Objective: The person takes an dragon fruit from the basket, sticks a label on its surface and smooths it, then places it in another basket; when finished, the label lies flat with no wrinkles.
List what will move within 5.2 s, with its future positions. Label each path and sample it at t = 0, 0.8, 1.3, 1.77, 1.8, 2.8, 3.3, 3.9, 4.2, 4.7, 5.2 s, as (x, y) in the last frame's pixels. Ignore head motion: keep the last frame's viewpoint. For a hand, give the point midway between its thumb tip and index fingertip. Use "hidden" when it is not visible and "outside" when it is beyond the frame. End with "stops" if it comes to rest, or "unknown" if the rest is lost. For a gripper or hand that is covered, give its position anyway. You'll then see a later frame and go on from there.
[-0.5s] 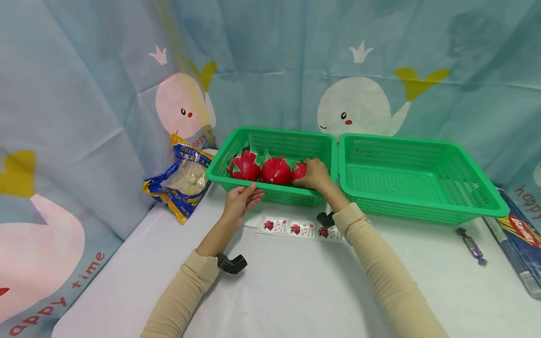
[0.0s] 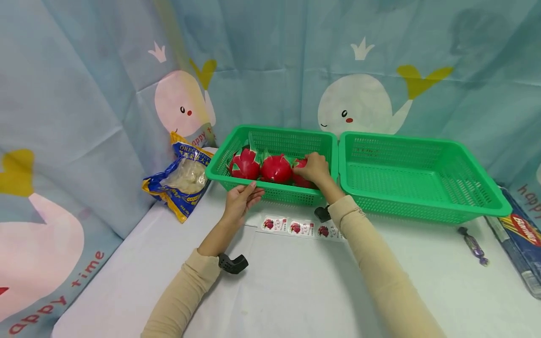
red dragon fruit: (304, 172) (336, 201) (327, 263) stops
white label backing strip: (296, 227) (296, 227) (296, 227) (296, 227) (296, 227) (325, 228) (341, 226) (338, 222) (338, 222) (339, 237) (344, 237)
dragon fruit label sticker: (275, 224) (275, 224) (275, 224) (275, 224) (275, 224) (300, 224) (321, 225) (323, 223) (322, 222) (337, 212) (335, 215)
dragon fruit label sticker: (301, 228) (301, 228) (301, 228) (301, 228) (301, 228) (329, 228) hidden hidden hidden (345, 237) (348, 236)
dragon fruit label sticker: (330, 232) (330, 232) (330, 232) (330, 232) (330, 232) (360, 234) (386, 229) (382, 224) (381, 224) (376, 241) (380, 240)
left hand: (250, 185) (250, 183) (250, 183) (260, 187) (262, 189) (287, 219) (310, 220) (307, 211) (306, 212) (303, 213) (321, 211)
right hand: (293, 165) (328, 191) (315, 256) (327, 225) (329, 222) (360, 230) (316, 219) (316, 217) (319, 217) (335, 205) (333, 211)

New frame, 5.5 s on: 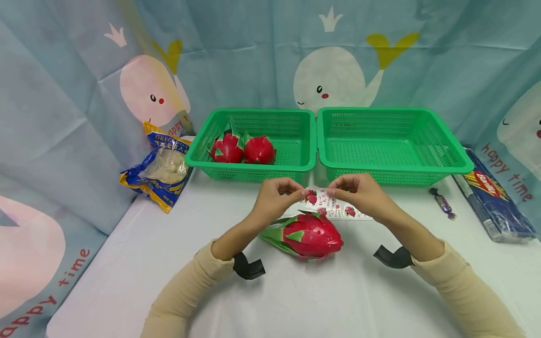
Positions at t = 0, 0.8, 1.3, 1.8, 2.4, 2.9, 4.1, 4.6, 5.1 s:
red dragon fruit: (309, 236) (309, 236) (314, 233) (314, 234) (314, 233) (309, 235) (340, 184) (412, 133) (414, 153)
dragon fruit label sticker: (318, 198) (324, 230) (324, 230) (322, 231) (322, 230) (319, 234) (360, 196) (416, 144) (416, 160)
left hand: (302, 196) (302, 234) (316, 237) (313, 243) (308, 239) (268, 178) (248, 169) stops
right hand: (323, 196) (325, 219) (324, 234) (328, 241) (331, 238) (300, 222) (336, 174) (414, 120) (414, 150)

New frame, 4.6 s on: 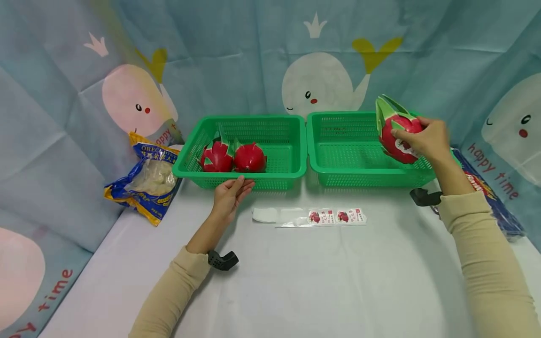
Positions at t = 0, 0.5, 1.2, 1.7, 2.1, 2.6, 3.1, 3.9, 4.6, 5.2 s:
red dragon fruit: (401, 136) (403, 155) stops
red dragon fruit: (249, 158) (249, 158) (249, 158) (249, 158) (256, 156) (266, 154) (270, 133) (320, 247) stops
dragon fruit label sticker: (405, 146) (406, 162) (404, 160) (411, 151) stops
left hand: (239, 177) (239, 177) (244, 180) (230, 148) (246, 152) (260, 153) (263, 132) (315, 247) (296, 206) (295, 205)
right hand: (402, 123) (403, 152) (405, 137) (386, 183) (399, 176) (397, 176) (396, 174) (396, 173) (330, 209) (322, 212)

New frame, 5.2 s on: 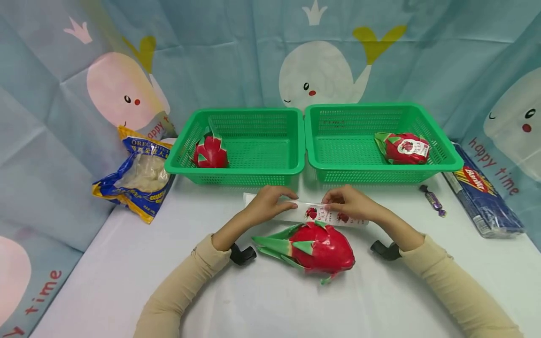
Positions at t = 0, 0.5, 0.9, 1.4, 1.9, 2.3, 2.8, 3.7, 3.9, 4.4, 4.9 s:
red dragon fruit: (318, 249) (318, 249) (318, 249) (318, 249) (318, 249) (318, 249) (318, 249) (317, 238) (316, 237) (319, 238) (320, 240)
dragon fruit label sticker: (318, 213) (320, 204) (323, 203) (334, 197) (334, 204) (332, 222) (338, 247) (325, 230) (325, 229) (326, 231) (330, 235)
dragon fruit label sticker: (349, 217) (346, 211) (346, 209) (338, 212) stops
left hand: (292, 203) (293, 196) (292, 196) (283, 199) (319, 201) (314, 224) (317, 252) (319, 246) (320, 248) (314, 247) (314, 246)
right hand: (320, 210) (311, 198) (317, 199) (329, 192) (328, 198) (342, 216) (341, 235) (334, 244) stops

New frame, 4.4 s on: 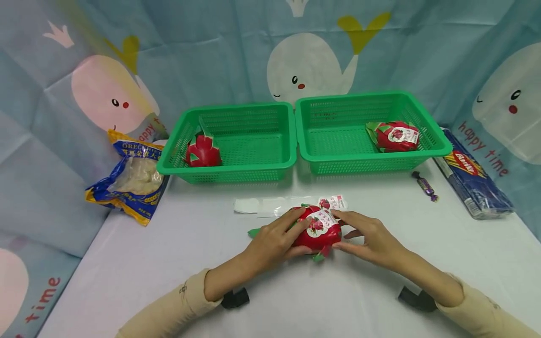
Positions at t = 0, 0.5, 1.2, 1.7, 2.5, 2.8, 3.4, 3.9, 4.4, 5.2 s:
red dragon fruit: (313, 230) (314, 232) (312, 236) (313, 237) (356, 129) (366, 131) (356, 142) stops
red dragon fruit: (203, 152) (203, 152) (203, 152) (203, 152) (203, 152) (203, 152) (203, 152) (203, 152) (206, 152) (235, 153)
dragon fruit label sticker: (320, 223) (324, 227) (327, 235) (328, 240) (369, 140) (373, 137) (364, 144) stops
left hand: (308, 239) (308, 239) (246, 178) (225, 171) (222, 171) (222, 172) (227, 175) (192, 143) (196, 145) (218, 153)
right hand: (329, 233) (326, 235) (307, 225) (295, 232) (357, 112) (369, 113) (361, 127) (374, 154) (390, 157) (398, 159)

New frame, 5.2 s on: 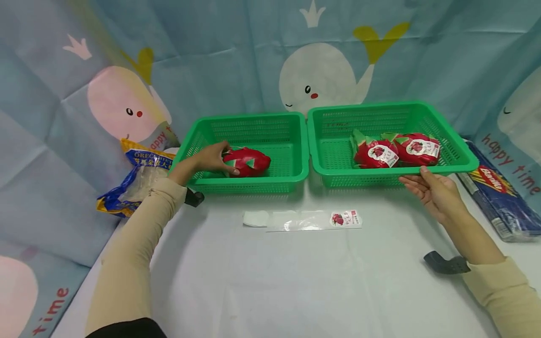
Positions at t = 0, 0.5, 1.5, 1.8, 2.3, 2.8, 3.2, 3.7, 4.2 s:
red dragon fruit: (245, 162) (257, 160) (312, 254) (317, 256) stops
white label backing strip: (303, 220) (303, 220) (303, 220) (303, 220) (303, 220) (297, 213) (292, 209) (291, 211) (278, 214)
dragon fruit label sticker: (344, 219) (344, 219) (344, 219) (344, 219) (344, 219) (340, 212) (336, 207) (336, 211) (346, 201)
left hand: (228, 163) (234, 156) (283, 241) (288, 246) (280, 218) (279, 206) (275, 201) (276, 203) (265, 207)
right hand: (418, 173) (419, 174) (416, 172) (403, 173) (339, 217) (331, 208) (326, 206) (326, 209) (338, 195)

